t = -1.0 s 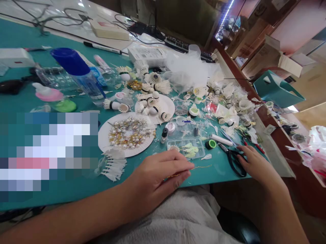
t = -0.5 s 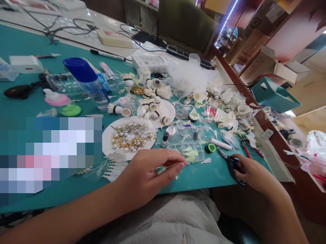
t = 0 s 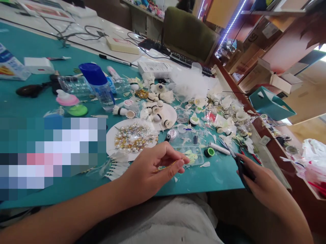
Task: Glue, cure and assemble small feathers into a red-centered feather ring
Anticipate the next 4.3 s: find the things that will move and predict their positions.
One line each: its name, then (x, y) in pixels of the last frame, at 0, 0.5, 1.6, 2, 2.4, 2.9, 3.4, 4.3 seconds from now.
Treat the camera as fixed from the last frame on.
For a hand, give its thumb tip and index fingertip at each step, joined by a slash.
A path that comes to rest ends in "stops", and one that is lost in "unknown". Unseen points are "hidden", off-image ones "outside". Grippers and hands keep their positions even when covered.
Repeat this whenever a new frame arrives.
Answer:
black scissors: (241, 167) (209, 208) (204, 211) (202, 206) (201, 200) (202, 196) (200, 194) (199, 193)
thin gold wire with white feather: (176, 165) (181, 181) (184, 191) (183, 187) (184, 181) (189, 172) (189, 176) (182, 170)
left hand: (183, 162)/(182, 165) (189, 184)/(193, 185) (196, 195)/(198, 196) (195, 187)/(197, 188) (192, 182)/(195, 182) (185, 173)/(193, 176) (184, 174)/(191, 178) (186, 175)/(191, 163)
right hand: (241, 172)/(236, 155) (193, 236)/(194, 179) (190, 225)/(192, 179) (189, 217)/(191, 180) (192, 206)/(190, 179) (192, 201)/(190, 177) (187, 215)/(193, 174) (187, 194)/(190, 197)

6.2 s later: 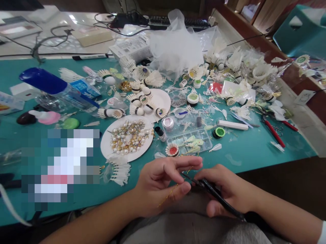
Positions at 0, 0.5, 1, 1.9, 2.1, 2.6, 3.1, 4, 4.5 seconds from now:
black scissors: (210, 189) (212, 191) (211, 189) (212, 193) (241, 175) (271, 131) (276, 127) stops
thin gold wire with white feather: (174, 187) (174, 187) (174, 186) (168, 188) (167, 188) (173, 177) (121, 166) (111, 146) (126, 139)
small white feather petal: (216, 147) (216, 147) (216, 147) (216, 147) (216, 147) (216, 147) (216, 147) (215, 155) (215, 150)
left hand: (192, 186)/(180, 192) (192, 184)/(180, 192) (193, 184)/(186, 189) (186, 188)/(179, 192) (189, 191)/(183, 192) (188, 177)/(190, 181) (126, 174)/(135, 165) (134, 143)/(137, 140) (139, 137)/(146, 133)
right hand: (207, 222)/(197, 195) (206, 217)/(200, 196) (196, 196)/(208, 199) (198, 206)/(209, 200) (220, 181)/(217, 170) (266, 129)/(269, 124) (257, 138)/(247, 134) (223, 154)/(218, 159) (223, 152)/(214, 150)

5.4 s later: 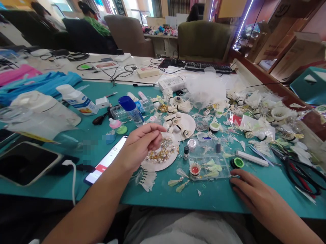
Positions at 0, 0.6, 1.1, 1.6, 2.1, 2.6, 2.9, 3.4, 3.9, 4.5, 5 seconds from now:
black scissors: (299, 173) (299, 173) (299, 173) (299, 173) (299, 173) (299, 173) (299, 173) (299, 173) (290, 170) (297, 170) (293, 174)
thin gold wire with white feather: (157, 135) (156, 130) (156, 131) (184, 166) (189, 171) (190, 173) (190, 173) (189, 171) stops
small white feather petal: (233, 176) (227, 208) (223, 208) (205, 179) (193, 171) (193, 172) (193, 172) (192, 170) (195, 175) stops
left hand: (161, 130)/(166, 131) (157, 128)/(160, 132) (159, 131)/(161, 132) (189, 164)/(189, 167) (193, 171)/(191, 171) (192, 172)/(194, 177) (192, 172)/(196, 177) (192, 172)/(192, 177) (190, 168)/(187, 176) stops
right hand: (239, 187)/(231, 183) (240, 205)/(231, 212) (231, 210)/(223, 211) (210, 186)/(208, 185) (197, 176)/(191, 175) (195, 177)/(193, 175) (195, 176)/(192, 175) (194, 176)/(193, 171) (280, 156)/(277, 153) (294, 162)/(295, 165) (288, 160)/(289, 165)

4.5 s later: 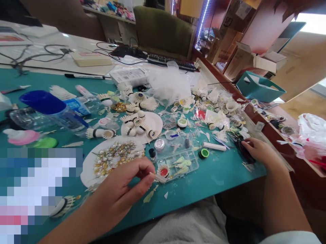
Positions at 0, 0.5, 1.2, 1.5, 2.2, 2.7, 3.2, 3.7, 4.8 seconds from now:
black scissors: (243, 148) (241, 152) (241, 156) stops
red-handled pliers: hidden hidden (249, 136) (269, 124) (268, 185) (171, 225) (171, 212) (171, 210) (176, 194)
thin gold wire with white feather: (153, 176) (153, 175) (154, 175) (156, 175) (155, 176) (156, 186) (157, 187) (157, 188) (161, 185)
small white feather petal: (160, 179) (160, 178) (161, 179) (162, 179) (162, 180) (165, 192) (163, 193) (163, 192) (167, 186)
left hand: (153, 171)/(152, 183) (154, 171)/(152, 183) (156, 171)/(154, 183) (156, 173)/(153, 182) (156, 173)/(157, 180) (158, 184)/(156, 193) (157, 186)/(157, 195) (157, 187)/(159, 194) (160, 183)/(161, 193)
right hand: (241, 142)/(242, 144) (238, 142)/(239, 146) (245, 139)/(245, 143) (279, 129)/(268, 124) (282, 153)/(245, 157) (192, 205)/(172, 224) (188, 197)/(173, 212) (187, 196)/(176, 217) (182, 198)/(171, 185)

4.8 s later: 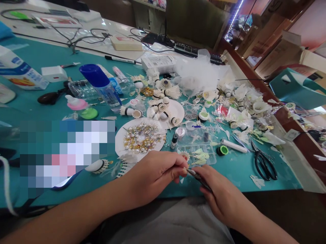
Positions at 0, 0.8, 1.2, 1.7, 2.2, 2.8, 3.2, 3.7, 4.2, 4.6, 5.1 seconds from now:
red-handled pliers: (202, 182) (212, 180) (219, 167) (218, 165) (208, 189) (209, 187) (208, 184) (207, 189) (207, 186) stops
thin gold wire with white feather: (184, 169) (185, 165) (192, 175) (192, 172) (188, 168) (189, 168) (188, 167) (188, 174) (188, 170) stops
small white feather petal: (191, 172) (193, 168) (199, 176) (197, 173) (191, 172) (192, 173) (192, 174) (193, 183) (191, 177) (193, 177) (192, 173)
left hand: (184, 167)/(184, 177) (188, 164)/(186, 172) (195, 175)/(194, 184) (193, 173)/(193, 180) (189, 169)/(188, 175) (191, 168)/(189, 176) (189, 168)/(188, 176) (188, 175)/(185, 182) (189, 168)/(186, 177) (189, 171)/(188, 181) (188, 169)/(188, 182)
right hand: (200, 188)/(190, 173) (200, 192)/(195, 172) (196, 176)/(199, 160) (201, 174)/(201, 155) (203, 215)/(199, 205) (203, 207)/(202, 201) (200, 195)/(198, 196) (203, 202)/(193, 212) (197, 191)/(197, 201) (207, 192)/(192, 187) (213, 193)/(193, 179)

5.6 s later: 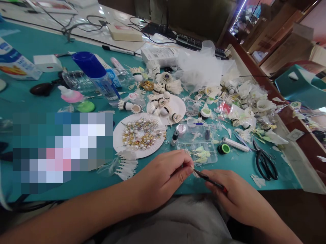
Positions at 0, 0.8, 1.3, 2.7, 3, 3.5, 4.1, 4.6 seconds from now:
red-handled pliers: (210, 182) (205, 178) (207, 181) (216, 175) (216, 168) (210, 171) (209, 171) (207, 171)
left hand: (191, 166)/(188, 176) (187, 164)/(185, 176) (188, 166)/(187, 178) (193, 172)/(191, 182) (192, 167)/(190, 176) (192, 165)/(189, 174) stops
right hand: (207, 185)/(196, 185) (222, 186)/(199, 168) (215, 188)/(199, 175) (204, 179)/(200, 163) (217, 165)/(210, 154) (214, 165)/(206, 156) (212, 166)/(204, 158) (217, 171)/(203, 160)

